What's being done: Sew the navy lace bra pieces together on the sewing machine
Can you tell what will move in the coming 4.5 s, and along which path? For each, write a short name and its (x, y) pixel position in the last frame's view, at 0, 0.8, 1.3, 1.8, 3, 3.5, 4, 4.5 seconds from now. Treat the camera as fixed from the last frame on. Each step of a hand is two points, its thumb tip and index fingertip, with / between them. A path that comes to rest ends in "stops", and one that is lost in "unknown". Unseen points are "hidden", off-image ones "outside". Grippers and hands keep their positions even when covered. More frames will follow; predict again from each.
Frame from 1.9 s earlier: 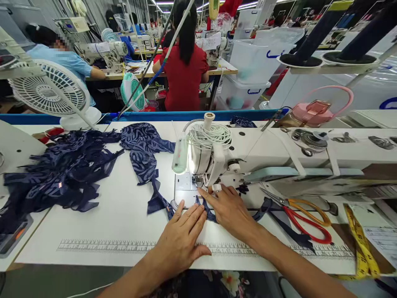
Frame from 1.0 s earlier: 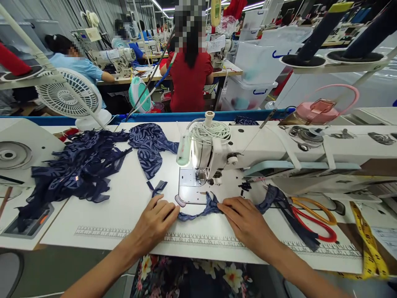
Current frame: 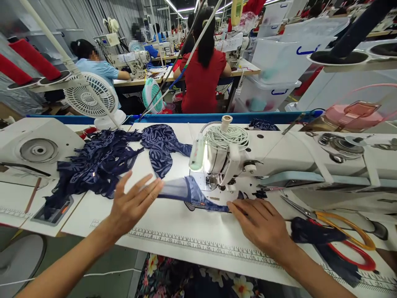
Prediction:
navy lace bra band with mesh wings: (223, 209) (215, 210) (215, 208) (194, 193) (256, 216) (256, 216) (256, 221) (256, 220)
pair of navy lace bra cups: (162, 152) (162, 152) (162, 152) (158, 149) (158, 206) (169, 223) stops
left hand: (146, 193)/(166, 185) (207, 203)/(212, 189) (186, 177)/(192, 171) (136, 134)/(143, 131) (166, 182)/(174, 184) (201, 187)/(197, 193) (200, 193)/(198, 196) (200, 189)/(198, 193)
right hand: (240, 209)/(228, 206) (224, 210)/(219, 210) (226, 210)/(222, 213) (191, 208)/(183, 194) (205, 202)/(203, 200) (202, 210)/(205, 219) (221, 214)/(205, 209) (223, 213)/(206, 207)

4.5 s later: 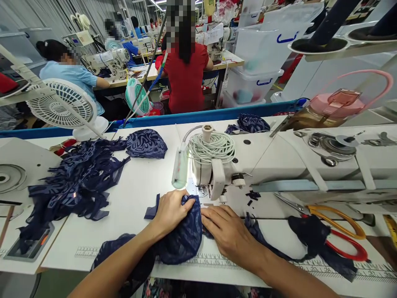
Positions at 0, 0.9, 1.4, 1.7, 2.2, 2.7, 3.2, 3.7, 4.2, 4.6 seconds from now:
navy lace bra band with mesh wings: (251, 226) (217, 220) (217, 219) (221, 220) (219, 218) (248, 217) (251, 219) (242, 207) (240, 211) (234, 210)
pair of navy lace bra cups: (163, 240) (158, 230) (159, 228) (158, 227) (157, 224) (155, 224) (159, 217) (162, 204) (163, 208) (164, 207)
left hand: (191, 197)/(190, 201) (201, 214)/(204, 198) (202, 213)/(203, 196) (203, 214)/(203, 197) (202, 211)/(202, 195) (184, 214)/(194, 211) (196, 213)/(205, 211) (193, 201)/(202, 197) (195, 203)/(203, 201) (196, 198)/(202, 193)
right hand: (217, 222)/(199, 218) (225, 206)/(210, 203) (221, 203)/(215, 199) (225, 195)/(216, 190) (222, 200)/(215, 199) (210, 225)/(204, 218) (209, 227)/(203, 221) (210, 218)/(201, 208) (210, 224)/(201, 214) (211, 221)/(202, 208)

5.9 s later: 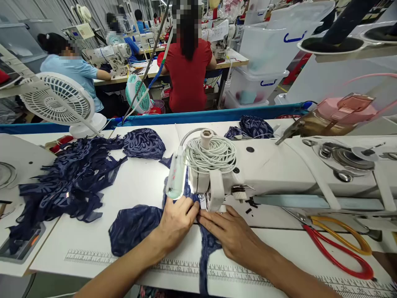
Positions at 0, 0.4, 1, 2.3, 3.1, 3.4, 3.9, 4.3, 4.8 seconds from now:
navy lace bra band with mesh wings: (208, 240) (203, 236) (202, 238) (201, 240) (196, 227) (195, 225) (190, 225) (194, 218) (192, 206)
pair of navy lace bra cups: (163, 211) (162, 210) (164, 212) (163, 209) (161, 201) (159, 201) (164, 201) (168, 209) (166, 203)
left hand: (193, 206)/(199, 204) (187, 212)/(196, 209) (191, 215)/(200, 210) (191, 214)/(200, 208) (189, 204)/(198, 200) (184, 206)/(195, 201) (189, 209)/(198, 203) (194, 209)/(199, 198) (193, 213)/(199, 206)
right hand: (222, 228)/(199, 218) (222, 228)/(199, 217) (219, 233)/(199, 225) (218, 241)/(198, 226) (219, 228)/(197, 211) (219, 225)/(197, 211) (211, 234)/(194, 219) (214, 222)/(200, 213) (212, 228)/(198, 216)

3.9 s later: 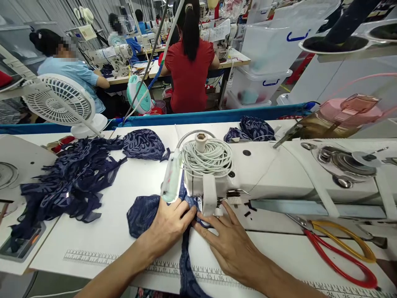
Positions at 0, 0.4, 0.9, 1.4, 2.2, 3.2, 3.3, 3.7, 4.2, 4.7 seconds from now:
navy lace bra band with mesh wings: (187, 228) (191, 220) (189, 208) (191, 204) (188, 204) (181, 199) (181, 200) (187, 198) (186, 198) (190, 200)
pair of navy lace bra cups: (161, 203) (166, 210) (164, 204) (160, 195) (162, 202) (161, 191) (161, 192) (154, 191) stops
left hand: (187, 210)/(196, 205) (192, 211)/(197, 200) (190, 215)/(197, 208) (189, 205)/(196, 201) (187, 209)/(197, 205) (143, 198)/(152, 184) (154, 202)/(159, 185) (188, 200)/(187, 201) (194, 203)/(192, 201) (188, 200)/(193, 205)
right hand: (208, 237)/(191, 221) (212, 225)/(197, 215) (209, 231)/(196, 218) (207, 227)/(195, 214) (208, 232)/(196, 218) (201, 201)/(198, 204) (201, 201)/(197, 203) (199, 201)/(196, 203) (197, 202)/(198, 204) (202, 214)/(196, 206)

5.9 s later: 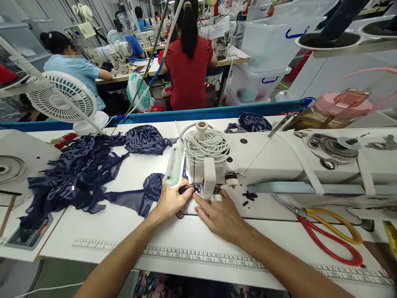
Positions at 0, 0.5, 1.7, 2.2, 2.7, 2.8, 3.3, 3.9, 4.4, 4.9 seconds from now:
navy lace bra band with mesh wings: (189, 188) (190, 187) (190, 187) (187, 185) (186, 182) (186, 181) (178, 183) (162, 212) (162, 229) (168, 226)
pair of navy lace bra cups: (158, 185) (157, 188) (156, 187) (157, 187) (158, 186) (158, 186) (158, 179) (161, 200) (162, 214) (163, 211)
left hand: (191, 186)/(190, 193) (190, 187)/(192, 193) (191, 191)/(195, 195) (188, 193)/(195, 194) (186, 200)/(197, 196) (185, 199)/(196, 194) (185, 189)/(191, 190) (168, 204)/(170, 209) (172, 221)/(170, 225) (177, 219)/(179, 220)
right hand: (199, 204)/(193, 195) (204, 199)/(197, 194) (206, 204)/(195, 194) (206, 202)/(201, 206) unknown

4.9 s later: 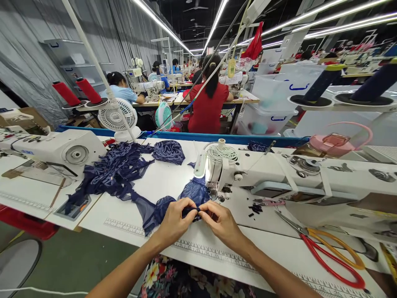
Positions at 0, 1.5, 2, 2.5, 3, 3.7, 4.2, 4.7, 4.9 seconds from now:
navy lace bra band with mesh wings: (187, 214) (188, 213) (194, 225) (189, 213) (186, 203) (188, 203) (186, 201) (185, 199) (173, 206)
pair of navy lace bra cups: (185, 202) (186, 202) (182, 234) (190, 225) (183, 216) (185, 212) (184, 210) (185, 210) (176, 217)
left hand: (195, 209)/(196, 211) (195, 207)/(196, 212) (197, 216)/(197, 221) (203, 194)/(204, 193) (206, 210)/(207, 201) (207, 204)/(208, 196) (206, 203)/(206, 197) (197, 192)/(199, 189) (184, 194)/(186, 195)
right hand: (202, 211)/(200, 215) (203, 210)/(202, 214) (192, 228)/(191, 238) (213, 208)/(208, 204) (213, 207)/(208, 200) (215, 204)/(209, 197) (231, 199)/(223, 202) (225, 198)/(222, 204) (221, 201)/(217, 204)

